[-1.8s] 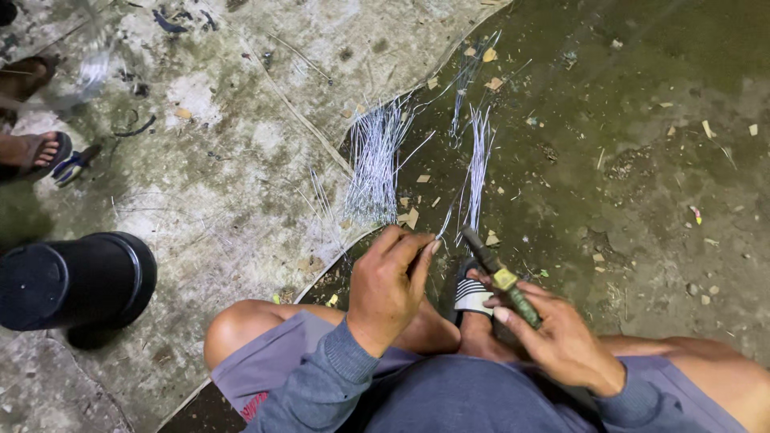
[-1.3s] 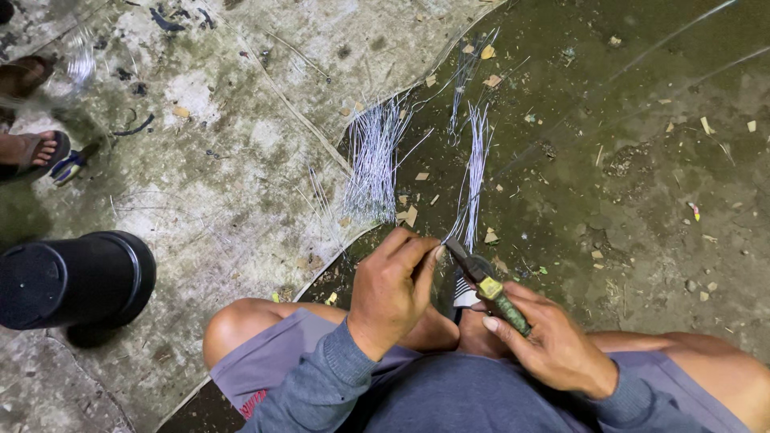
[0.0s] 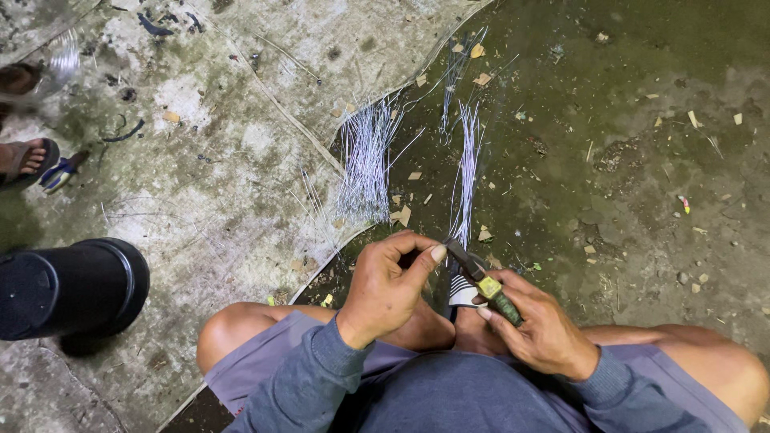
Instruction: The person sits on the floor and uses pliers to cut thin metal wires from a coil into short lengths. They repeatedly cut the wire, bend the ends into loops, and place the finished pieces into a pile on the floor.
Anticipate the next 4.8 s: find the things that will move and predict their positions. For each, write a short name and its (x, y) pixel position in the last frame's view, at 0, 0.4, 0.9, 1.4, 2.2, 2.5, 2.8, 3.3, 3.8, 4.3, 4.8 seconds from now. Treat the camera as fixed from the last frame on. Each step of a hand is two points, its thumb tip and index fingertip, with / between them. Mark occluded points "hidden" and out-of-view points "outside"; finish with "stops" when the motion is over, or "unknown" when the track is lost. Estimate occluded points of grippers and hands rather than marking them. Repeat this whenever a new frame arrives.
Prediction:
pliers with yellow-green handles: (487, 286) (493, 287) (491, 285) (492, 287) (494, 286) (493, 280) (488, 284) (493, 286) (490, 269) (523, 243) (527, 195)
long bent thin silver wire: (451, 241) (456, 244) (492, 146) (481, 137) (481, 138) (475, 131) (470, 130) (479, 135) (479, 134) (456, 156) (475, 159)
left hand: (441, 252)/(443, 255) (447, 257)/(450, 263) (449, 250)/(450, 255) (449, 249)/(454, 254) (450, 252)/(455, 257) (447, 250)/(454, 254) (444, 247)/(449, 252) (446, 251)/(454, 257) (438, 240)/(449, 237) (448, 248)/(451, 244) (447, 266)/(458, 262)
right hand: (488, 315)/(478, 287) (495, 309)/(482, 278) (490, 317)/(476, 294) (487, 320)/(473, 297) (488, 311)/(477, 288) (489, 314)/(473, 291) (486, 313)/(478, 288) (488, 307)/(482, 286) (478, 298)/(470, 279) (472, 272)/(482, 252) (501, 241)/(485, 244)

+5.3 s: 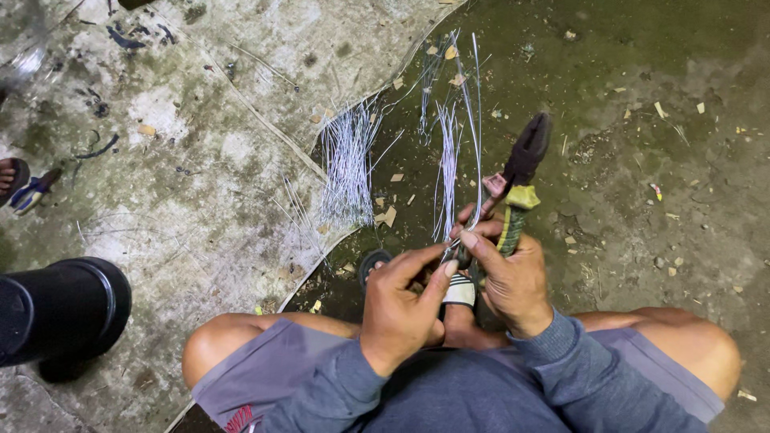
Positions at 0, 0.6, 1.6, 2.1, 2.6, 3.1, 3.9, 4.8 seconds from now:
pliers with yellow-green handles: (511, 195) (491, 279) (483, 268) (484, 271) (487, 278) (480, 290) (474, 291) (469, 291)
long bent thin silver wire: (476, 156) (430, 230) (411, 150) (413, 151) (437, 167) (434, 234) (432, 240) (453, 230)
left hand: (448, 271)/(443, 252) (411, 254)/(407, 232) (404, 279)/(413, 231) (418, 265)/(410, 239) (425, 279)/(419, 258) (415, 273)/(411, 249) (414, 286)/(414, 255) (420, 262)/(425, 265)
right hand: (468, 240)/(466, 234) (476, 296)/(473, 275) (509, 311)/(506, 275) (518, 312)/(509, 279) (518, 313)/(509, 283) (475, 322)/(455, 300) (472, 322)/(458, 295) (464, 317)/(456, 306)

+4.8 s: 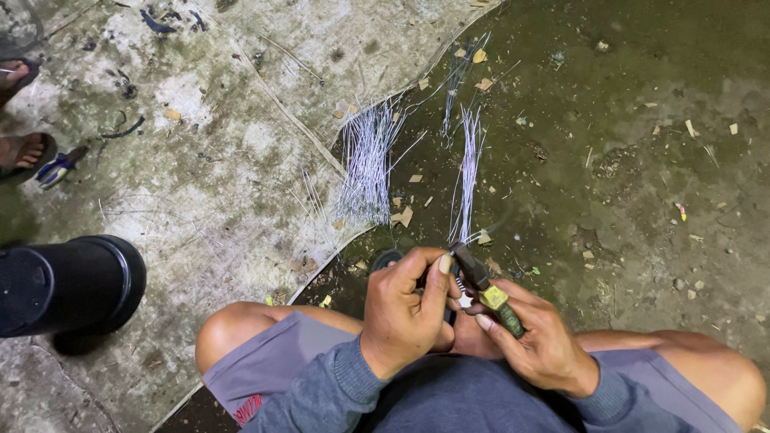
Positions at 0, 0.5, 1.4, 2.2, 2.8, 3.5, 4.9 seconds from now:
pliers with yellow-green handles: (490, 295) (489, 290) (456, 297) (455, 305) stops
long bent thin silver wire: (481, 232) (480, 230) (477, 224) (480, 236) (487, 225) (468, 217) hidden
left hand: (448, 262)/(453, 265) (447, 261)/(458, 266) (434, 256)/(445, 237) (453, 289)/(453, 278) (444, 284)/(446, 281) (429, 283)/(429, 299) (330, 293)/(324, 293)
right hand: (484, 320)/(476, 309) (483, 313)/(473, 295) (453, 310)/(455, 281) (466, 271)/(456, 271) (456, 269)/(449, 265) (454, 266)/(453, 275) (456, 277)/(464, 281)

